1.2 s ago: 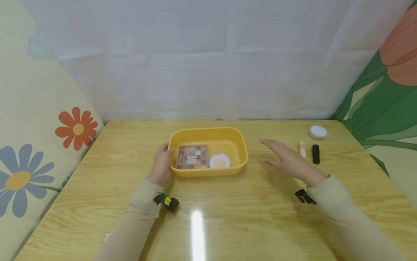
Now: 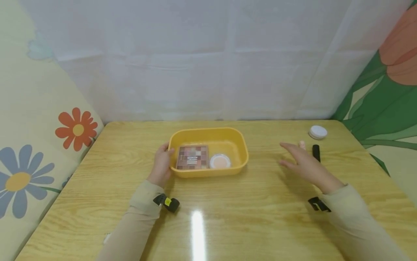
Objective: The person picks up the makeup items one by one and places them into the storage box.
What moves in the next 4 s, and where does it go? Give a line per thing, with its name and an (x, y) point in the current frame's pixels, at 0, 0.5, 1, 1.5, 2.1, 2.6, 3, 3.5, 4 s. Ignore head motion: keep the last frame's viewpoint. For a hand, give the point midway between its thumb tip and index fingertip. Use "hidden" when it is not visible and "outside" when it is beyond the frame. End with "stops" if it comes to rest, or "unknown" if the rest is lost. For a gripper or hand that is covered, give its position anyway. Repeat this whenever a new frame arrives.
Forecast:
right hand: (283, 153) (288, 152) (291, 151) (296, 149) (303, 146) (309, 143) (310, 143) (312, 141) (314, 141)

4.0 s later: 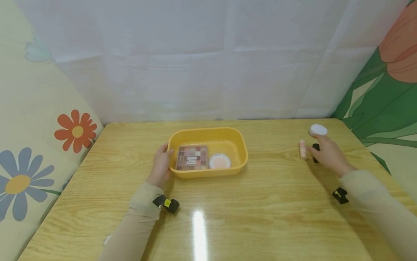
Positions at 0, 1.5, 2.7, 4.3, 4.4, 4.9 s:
right hand: (314, 140) (319, 132) (319, 132) unknown

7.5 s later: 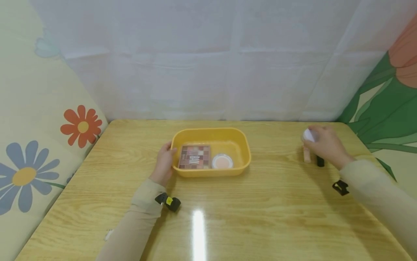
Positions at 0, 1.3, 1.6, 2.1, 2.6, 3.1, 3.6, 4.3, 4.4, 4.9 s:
round white jar: (311, 136) (299, 139) (296, 140) (285, 142) (276, 143) (266, 144) (257, 146) (243, 146) (240, 146) (230, 147)
right hand: (311, 134) (299, 139) (296, 140) (285, 141) (275, 143) (265, 144) (255, 146) (241, 146) (240, 147) (229, 150)

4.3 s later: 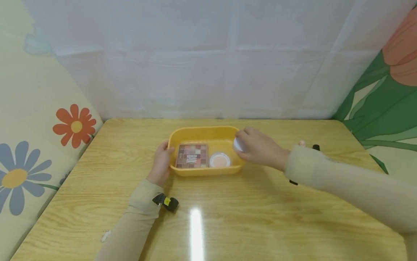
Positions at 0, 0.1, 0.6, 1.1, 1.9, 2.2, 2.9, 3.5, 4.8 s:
round white jar: (240, 144) (238, 144) (228, 145) (222, 145) (219, 141) (217, 141) (214, 144) stops
right hand: (239, 145) (237, 145) (227, 149) (220, 147) (220, 142) (218, 143) (213, 145) (213, 147) (226, 139)

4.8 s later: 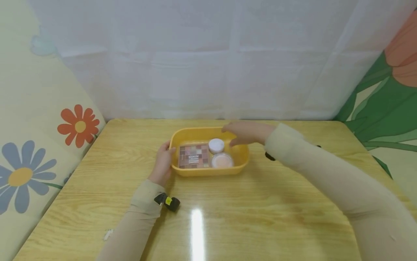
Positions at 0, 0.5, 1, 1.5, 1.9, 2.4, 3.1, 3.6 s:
right hand: (227, 139) (234, 140) (241, 142) (245, 143) (250, 144) (256, 145) (265, 146) (274, 147)

